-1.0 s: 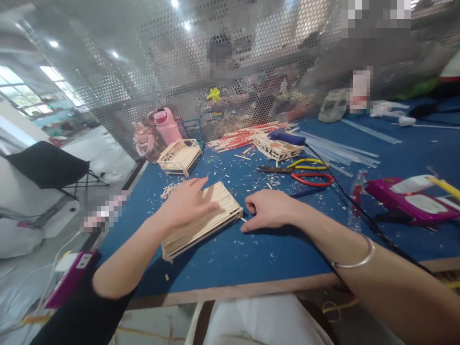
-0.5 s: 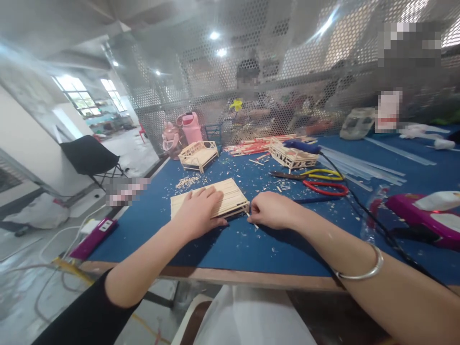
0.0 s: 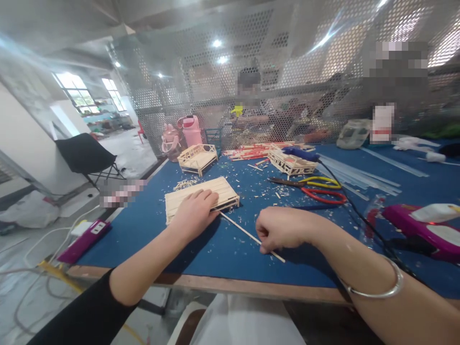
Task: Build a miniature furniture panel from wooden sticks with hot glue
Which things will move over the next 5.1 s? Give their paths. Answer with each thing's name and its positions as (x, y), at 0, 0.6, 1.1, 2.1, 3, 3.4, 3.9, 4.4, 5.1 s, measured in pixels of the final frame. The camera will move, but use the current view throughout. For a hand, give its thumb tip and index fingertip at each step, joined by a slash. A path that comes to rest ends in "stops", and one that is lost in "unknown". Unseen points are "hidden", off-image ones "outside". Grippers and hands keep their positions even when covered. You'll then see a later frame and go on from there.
flat wooden stick panel: (203, 198) (208, 211) (204, 213) (204, 213) (204, 213) (204, 213) (207, 212) (219, 216) (219, 224)
long thin wooden stick: (252, 237) (250, 184) (252, 174) (248, 187) stops
left hand: (214, 212)/(217, 201) (205, 227)/(224, 216) (195, 252)/(205, 240) (152, 313)/(167, 254) (178, 336)/(186, 238) (170, 269)/(177, 229) (176, 223)/(180, 221) (187, 198)/(185, 206) (198, 197)/(192, 202)
right hand: (271, 253)/(279, 253) (271, 186)/(276, 194) (266, 185)/(265, 189) (201, 291)/(197, 279) (214, 286)/(226, 284) (221, 288)/(240, 279) (234, 201)/(234, 190) (232, 206)/(240, 200) (234, 193)/(233, 196)

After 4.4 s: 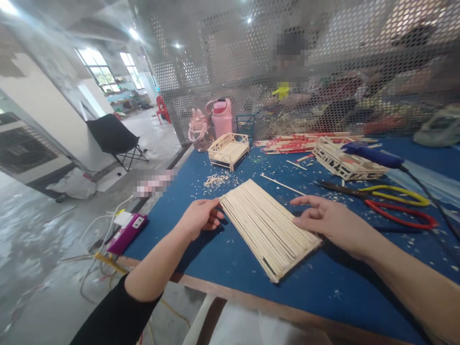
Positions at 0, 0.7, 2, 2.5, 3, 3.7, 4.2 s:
flat wooden stick panel: (267, 227) (269, 238) (262, 220) (262, 206) (266, 233) stops
blue hot glue gun: (372, 155) (372, 155) (372, 155) (358, 143) (326, 123) (264, 176) (268, 177)
left hand: (224, 198)/(222, 207) (235, 197)/(231, 203) (245, 195)/(235, 208) (244, 190)/(235, 208) (246, 206)/(238, 211) stops
right hand: (286, 219)/(287, 207) (287, 202)/(282, 203) (322, 147)/(313, 145) (357, 153)/(353, 149) (314, 136)/(329, 149) (262, 179)/(288, 198) (266, 180)/(292, 198)

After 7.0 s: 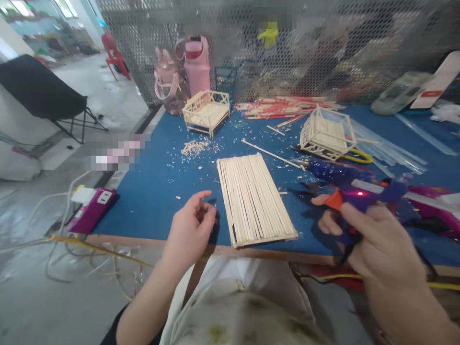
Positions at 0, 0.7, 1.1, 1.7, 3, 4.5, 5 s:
flat wooden stick panel: (253, 198) (250, 190) (220, 133) (234, 135) (232, 138) (202, 142) hidden
blue hot glue gun: (352, 184) (339, 168) (376, 176) (274, 208) (280, 205) (327, 110) (338, 95)
left hand: (216, 210)/(212, 196) (244, 207)/(253, 190) (203, 86)/(195, 81) (206, 94)/(207, 84) (205, 100)/(204, 86) (172, 124)/(163, 108) unknown
right hand: (332, 202)/(321, 205) (342, 184)/(317, 180) (383, 184)/(335, 192) (283, 220)/(266, 206) (286, 218)/(266, 206) (326, 116)/(328, 101) (328, 97)/(339, 83)

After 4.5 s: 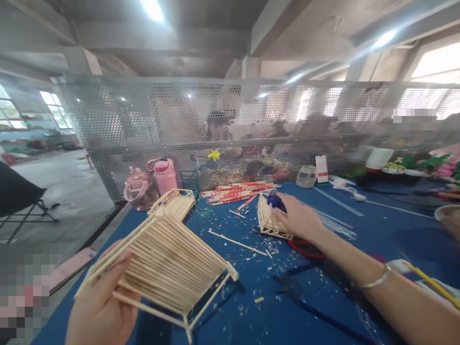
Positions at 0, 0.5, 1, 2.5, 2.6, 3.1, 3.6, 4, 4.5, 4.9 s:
flat wooden stick panel: (169, 266) hidden hidden (230, 316) (230, 316) (230, 316) (230, 316) (235, 329) stops
blue hot glue gun: (276, 202) (279, 190) (283, 205) stops
right hand: (276, 211)/(273, 197) (272, 194)/(275, 183) (267, 204)/(260, 221) (251, 270)/(253, 278) (253, 270)/(253, 274) (277, 278)/(274, 270) (267, 300)/(263, 287) outside/(281, 344) stops

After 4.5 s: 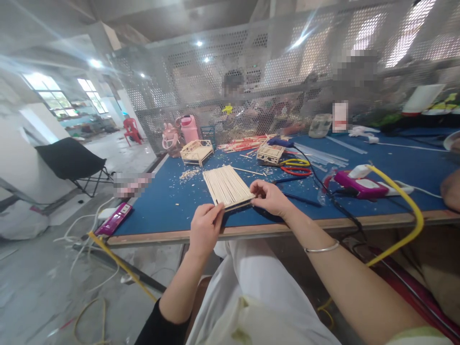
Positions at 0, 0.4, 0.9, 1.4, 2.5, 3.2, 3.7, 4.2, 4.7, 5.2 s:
flat wooden stick panel: (228, 187) (227, 187) (212, 189) (208, 187) (222, 186) (225, 184) (223, 181) (223, 182) (229, 182) (229, 182)
long thin wooden stick: (249, 172) (249, 172) (249, 172) (249, 172) (249, 172) (241, 173) (243, 163) (243, 143) (237, 207) (235, 209)
left hand: (221, 209)/(224, 205) (220, 210)/(219, 199) (183, 203)/(183, 188) (203, 210)/(205, 204) (197, 196)/(190, 183) (193, 183)/(184, 182) (205, 173)/(196, 185) (209, 187)/(204, 196) (196, 195)/(198, 195) (199, 193)/(203, 191)
right hand: (253, 202)/(252, 194) (253, 201)/(252, 193) (250, 187)/(255, 192) (266, 187)/(263, 185) (245, 173)/(244, 177) (253, 169)/(253, 178) (259, 163)/(258, 169) (252, 154)/(253, 159) (256, 209)/(255, 215) (251, 208)/(252, 218)

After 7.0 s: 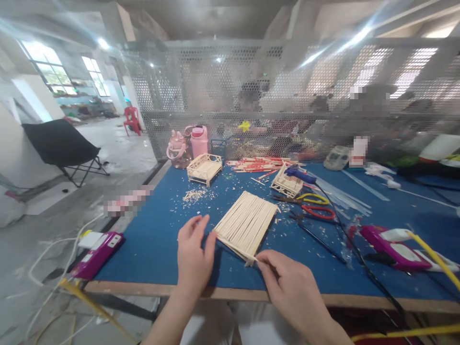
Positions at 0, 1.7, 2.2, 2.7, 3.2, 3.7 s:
long thin wooden stick: (241, 251) (335, 306) (267, 210) (280, 232) (283, 233) (262, 266)
blue-handled cutting pliers: (300, 220) hidden (293, 247) (284, 251) (293, 254) (333, 251)
left hand: (214, 232)/(215, 221) (325, 303)/(318, 333) (266, 228)/(263, 238) (271, 244)/(269, 267) (276, 242)/(276, 266) (256, 262)/(251, 288)

